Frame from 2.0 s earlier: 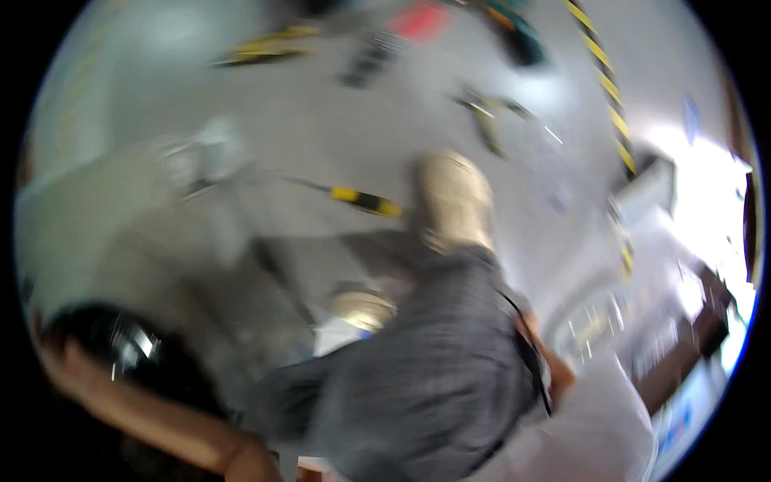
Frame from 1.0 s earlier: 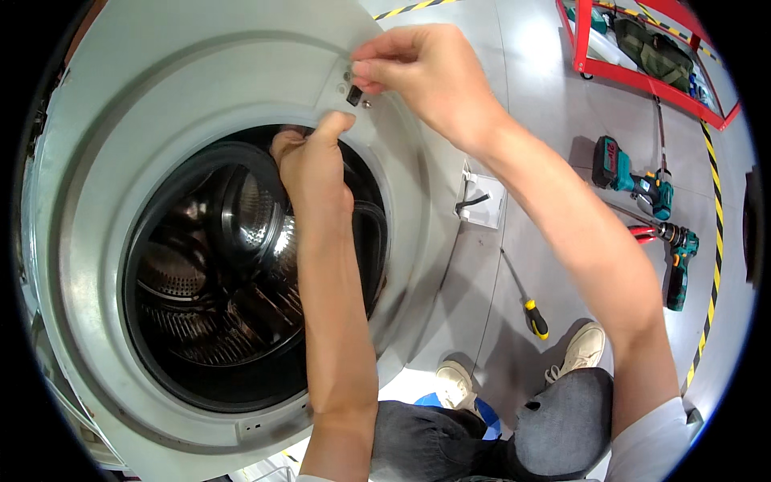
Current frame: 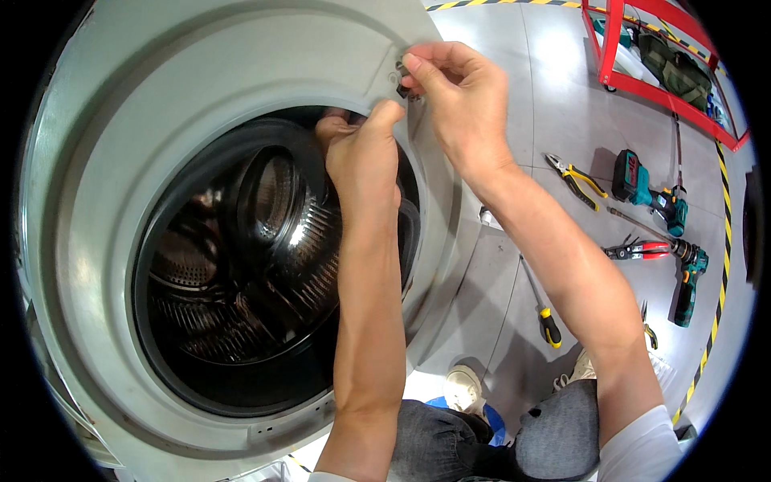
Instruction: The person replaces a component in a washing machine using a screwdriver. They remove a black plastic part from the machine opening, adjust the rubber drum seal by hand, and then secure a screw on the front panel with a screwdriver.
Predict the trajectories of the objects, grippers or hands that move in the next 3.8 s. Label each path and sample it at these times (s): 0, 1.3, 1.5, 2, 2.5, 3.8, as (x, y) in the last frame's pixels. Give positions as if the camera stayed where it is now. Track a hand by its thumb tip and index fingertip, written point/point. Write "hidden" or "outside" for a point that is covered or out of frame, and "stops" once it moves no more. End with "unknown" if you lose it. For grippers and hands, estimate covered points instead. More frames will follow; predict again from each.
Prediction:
yellow and black screwdriver: (543, 311) (543, 311) (543, 311) (543, 311) (543, 311) (597, 206)
left hand: (397, 103)/(358, 94) (401, 101)/(364, 92) (401, 102)/(373, 94) (404, 102)/(380, 89) (396, 99)/(374, 81) (384, 105)/(358, 98)
right hand: (415, 61)/(412, 62) (413, 72)/(423, 74) (420, 78)/(424, 76) (430, 85)/(426, 75) (412, 78)/(425, 77) (611, 248)/(618, 225)

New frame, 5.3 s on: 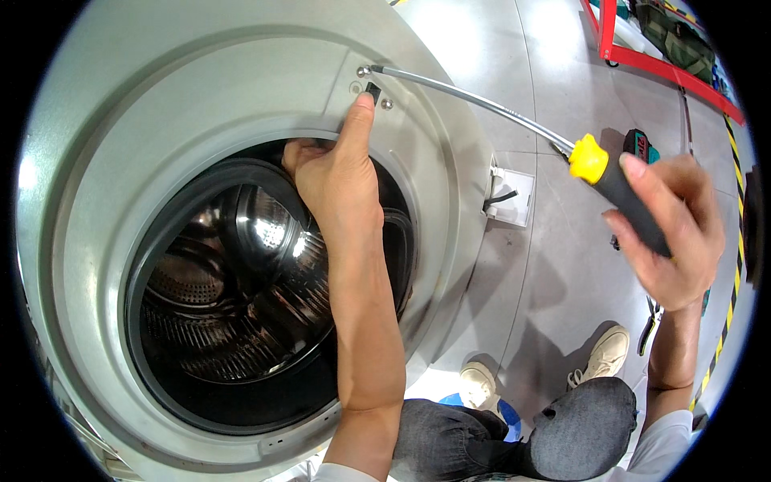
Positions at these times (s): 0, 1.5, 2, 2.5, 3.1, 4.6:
yellow and black screwdriver: (566, 146) (577, 56) (565, 31) (573, 56) (574, 67) (568, 58)
left hand: (366, 96)/(331, 98) (365, 97)/(336, 83) (367, 98)/(341, 83) (363, 98)/(338, 85) (368, 98)/(332, 85) (367, 99)/(330, 87)
right hand: (619, 222)/(625, 165) (682, 126)/(688, 69) (661, 58)/(653, 10) (689, 73)/(679, 57) (702, 96)/(681, 56) (676, 102)/(666, 56)

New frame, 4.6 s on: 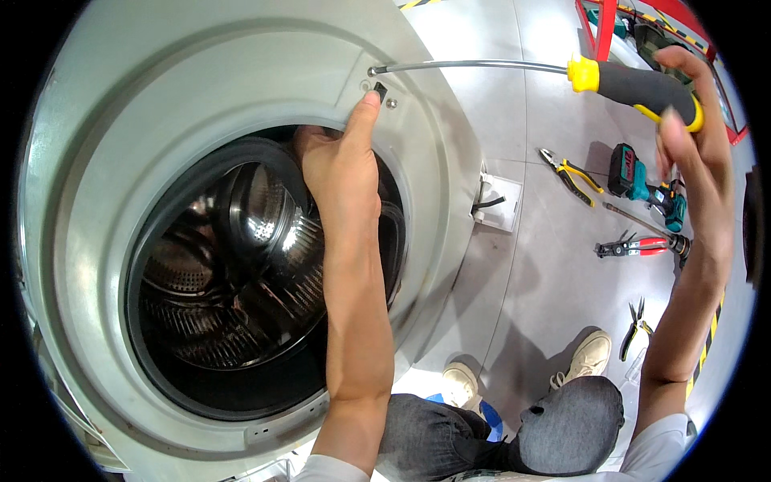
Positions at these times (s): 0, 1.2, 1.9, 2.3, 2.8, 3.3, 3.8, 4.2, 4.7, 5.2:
yellow and black screwdriver: (560, 70) (555, 75) (557, 87) (554, 95) (552, 79) (548, 79) (563, 145) (555, 146) (561, 128) (559, 133)
right hand: (659, 114)/(654, 73) (652, 110)/(653, 68) (639, 114)/(650, 86) (618, 147)/(624, 101) (600, 122)/(613, 79) (606, 116)/(607, 73) (598, 186)/(609, 151) (593, 184)/(601, 147) (617, 176)/(624, 138) (674, 150)/(640, 134)

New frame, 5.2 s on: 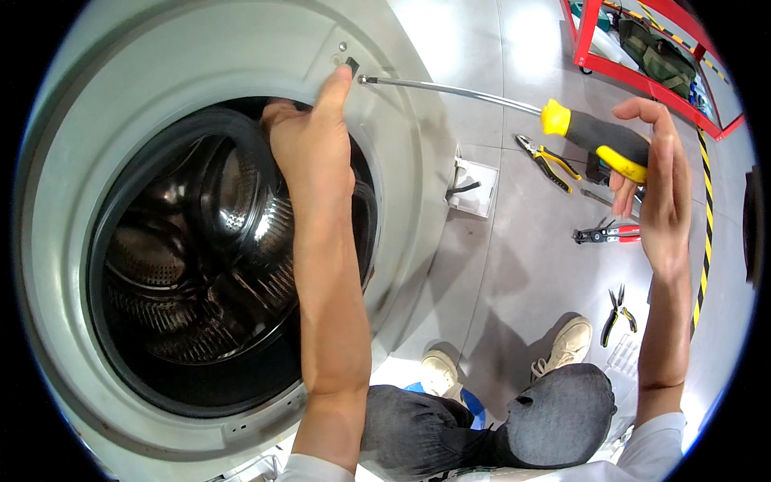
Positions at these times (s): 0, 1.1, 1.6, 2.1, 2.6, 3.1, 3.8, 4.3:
yellow and black screwdriver: (536, 111) (541, 87) (542, 80) (533, 90) (534, 89) (549, 94) (588, 102) (564, 109)
left hand: (345, 70)/(313, 68) (342, 73)/(316, 64) (344, 70)/(313, 63) (344, 71)/(310, 69) (345, 70)/(310, 68) (340, 72)/(309, 69) (330, 91)/(313, 69) (337, 88)/(321, 68)
right hand: (657, 129)/(621, 114) (632, 131)/(623, 142) (626, 134)/(632, 121) (612, 135)/(622, 122) (623, 119)/(627, 133) (608, 132)/(619, 132) (599, 126)/(608, 124) (582, 133)/(593, 121)

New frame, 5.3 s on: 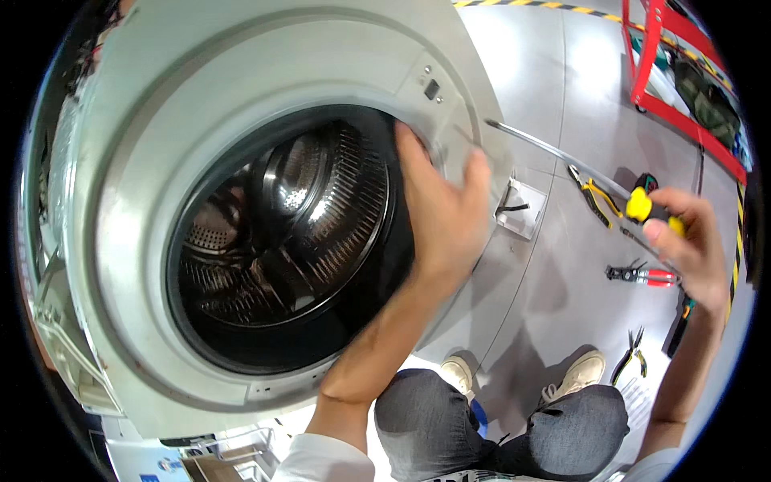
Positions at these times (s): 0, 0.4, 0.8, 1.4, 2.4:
yellow and black screwdriver: (622, 193) (561, 327) (538, 354) stops
black rubber drum seal: (287, 124) (256, 157) (248, 155) (260, 186) (236, 203)
left hand: (460, 147)/(425, 119) (262, 189)/(268, 177) (250, 141)/(271, 144) (288, 177)/(293, 173) (216, 241)/(231, 223)
right hand: (647, 230)/(651, 211) (565, 337)/(575, 327) (548, 281)/(551, 268) (320, 104)/(301, 152) (327, 110)/(309, 147)

